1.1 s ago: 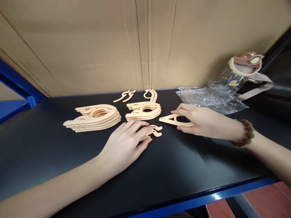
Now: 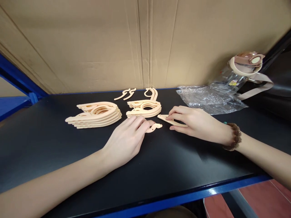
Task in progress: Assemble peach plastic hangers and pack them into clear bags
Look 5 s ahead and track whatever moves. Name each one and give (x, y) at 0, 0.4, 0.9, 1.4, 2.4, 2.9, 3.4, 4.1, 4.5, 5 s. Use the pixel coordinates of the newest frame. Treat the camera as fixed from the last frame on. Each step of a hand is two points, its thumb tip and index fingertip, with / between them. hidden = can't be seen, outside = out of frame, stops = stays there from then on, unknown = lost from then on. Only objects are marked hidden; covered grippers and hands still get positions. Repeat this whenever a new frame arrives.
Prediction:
peach folding hanger body: (176, 122) (178, 122) (176, 124) (177, 125) (175, 122) (173, 124) (172, 130) (173, 127) (175, 126) (173, 129)
peach plastic hanger hook: (150, 130) (153, 130) (150, 138) (150, 141) (150, 141) (149, 132) (149, 141) (149, 141) (149, 142) (150, 143)
left hand: (144, 129)/(152, 126) (153, 134)/(152, 130) (156, 141)/(152, 137) (157, 143)/(154, 139) (157, 142)/(154, 139) (146, 134)/(143, 143) (163, 147)/(146, 146) (163, 144)/(146, 145) (161, 144)/(147, 141) (163, 150)/(146, 145)
right hand: (171, 126)/(168, 122) (172, 126)/(170, 122) (172, 125)/(176, 127) (172, 128)/(179, 129) (174, 126)/(181, 126) (170, 133)/(176, 132) (166, 143)/(168, 139) (165, 140)/(167, 138) (165, 140)/(166, 140) (165, 145)/(170, 145)

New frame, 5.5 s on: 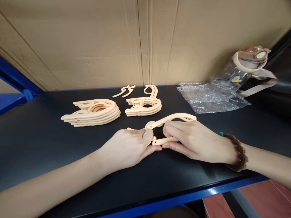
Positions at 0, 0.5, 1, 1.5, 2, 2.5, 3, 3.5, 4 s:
peach folding hanger body: (174, 128) (174, 128) (174, 132) (174, 133) (171, 131) (175, 137) (177, 140) (176, 132) (175, 128)
peach plastic hanger hook: (152, 140) (151, 143) hidden hidden hidden hidden (148, 162) (146, 136) (145, 115)
left hand: (163, 148)/(144, 142) (161, 146)/(145, 141) (160, 146)/(144, 143) (160, 145)/(146, 146) (161, 149)/(145, 148) (160, 147)/(148, 147) (155, 159)/(146, 160) (163, 158)/(154, 151) (159, 148)/(158, 141)
right hand: (165, 143)/(171, 143) (165, 143)/(173, 145) (164, 145)/(177, 149) (164, 144)/(179, 145) (165, 147)/(172, 145) (172, 127)/(169, 127) (172, 124)/(166, 121) (173, 117)/(170, 112) (171, 115)/(169, 112)

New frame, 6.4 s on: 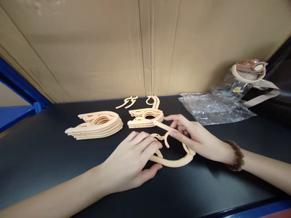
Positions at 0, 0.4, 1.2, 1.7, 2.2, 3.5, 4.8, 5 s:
peach folding hanger body: (177, 147) (179, 160) (160, 188) (159, 188) (156, 182) (137, 146) stops
peach plastic hanger hook: (158, 153) (161, 155) (162, 164) (168, 171) (167, 169) (149, 138) stops
peach plastic hanger hook: (151, 136) (151, 136) (151, 136) (151, 136) (172, 143) (179, 146) (169, 154) (169, 156)
left hand: (160, 161)/(162, 151) (161, 160)/(163, 149) (163, 173)/(162, 159) (161, 169)/(168, 169) (156, 162)/(163, 168) (163, 165)/(164, 165) (160, 160)/(162, 159) (160, 161)/(160, 160)
right hand: (171, 134)/(163, 122) (177, 148)/(164, 148) (173, 182)/(166, 170) (171, 150)/(161, 139) (181, 131)/(175, 135) (175, 151)/(177, 148) (171, 158)/(173, 164) (173, 160)/(173, 164)

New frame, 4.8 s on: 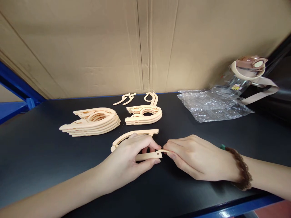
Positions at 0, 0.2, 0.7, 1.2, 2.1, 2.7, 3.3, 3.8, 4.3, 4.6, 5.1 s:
peach folding hanger body: (135, 145) (135, 145) (135, 146) (136, 147) (137, 149) (137, 148) (137, 149) (137, 148) (139, 147) (143, 146) (148, 154)
peach plastic hanger hook: (146, 134) (146, 135) (147, 137) hidden hidden hidden hidden hidden hidden (153, 134) (153, 140)
peach plastic hanger hook: (166, 151) (166, 153) (165, 156) (165, 158) (166, 160) (168, 160) (167, 161) (172, 162) (173, 162) (179, 157) (167, 139)
left hand: (157, 157)/(158, 156) (157, 158)/(157, 157) (156, 159)/(157, 159) (159, 163)/(161, 151) (160, 166)/(162, 147) (160, 165)/(157, 152) (163, 167)/(158, 153) (162, 166)/(157, 151) (161, 165)/(160, 153) (158, 150)/(157, 146) (148, 141)/(152, 141)
right hand: (168, 155)/(170, 161) (170, 157)/(170, 160) (169, 160)/(173, 162) (167, 163)/(173, 160) (168, 165)/(172, 160) (170, 166)/(167, 160) (169, 170)/(169, 164) (169, 169)/(167, 168) (169, 165)/(168, 167) (174, 162)/(174, 162) (179, 154)/(172, 158)

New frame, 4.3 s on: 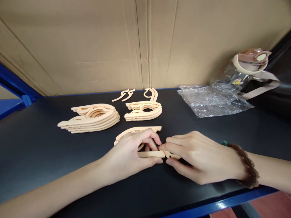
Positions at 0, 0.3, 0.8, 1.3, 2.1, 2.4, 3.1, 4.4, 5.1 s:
peach folding hanger body: (139, 142) (142, 141) (148, 149) (148, 153) (147, 158) (148, 156) (151, 151) (164, 147) (161, 144)
peach plastic hanger hook: hidden (153, 129) (153, 135) (150, 134) (149, 131) (151, 132) (154, 136) (155, 152) (152, 149)
peach plastic hanger hook: (173, 156) (179, 151) (167, 134) (162, 140) (155, 173) (157, 164) (162, 148) (153, 139) (151, 137)
left hand: (161, 159)/(160, 147) (158, 145)/(157, 141) (148, 136)/(152, 136) (149, 135)/(152, 132) (148, 132)/(152, 129) (150, 133)/(153, 129) (143, 132)/(154, 135) (160, 167)/(162, 126) (156, 157)/(161, 130)
right hand: (169, 159)/(168, 161) (174, 156)/(174, 156) (179, 148)/(173, 153) (181, 152)/(172, 158) (177, 191)/(171, 187) (176, 179)/(167, 180) (171, 149)/(168, 147) (172, 172)/(153, 141) (170, 159)/(166, 137)

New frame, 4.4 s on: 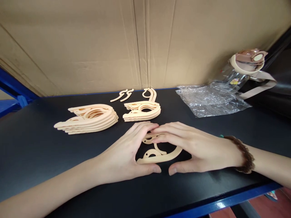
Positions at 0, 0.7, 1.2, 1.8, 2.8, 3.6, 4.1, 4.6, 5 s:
peach folding hanger body: (162, 148) (160, 145) (160, 146) (159, 115) (143, 106) stops
peach plastic hanger hook: (154, 153) (150, 150) (149, 151) (148, 118) hidden hidden hidden hidden hidden
peach plastic hanger hook: (151, 140) (149, 137) (148, 138) (146, 109) hidden hidden hidden hidden hidden
left hand: (159, 168)/(160, 127) (154, 158)/(160, 130) (157, 158)/(161, 128) (156, 161)/(164, 150) (154, 155)/(158, 144) stops
right hand: (170, 173)/(151, 142) (169, 160)/(165, 138) (165, 160)/(166, 140) (163, 128)/(167, 111) (145, 116)/(149, 104) (144, 114)/(147, 100) (136, 90)/(129, 90) (132, 91)/(124, 93) (133, 93)/(132, 92)

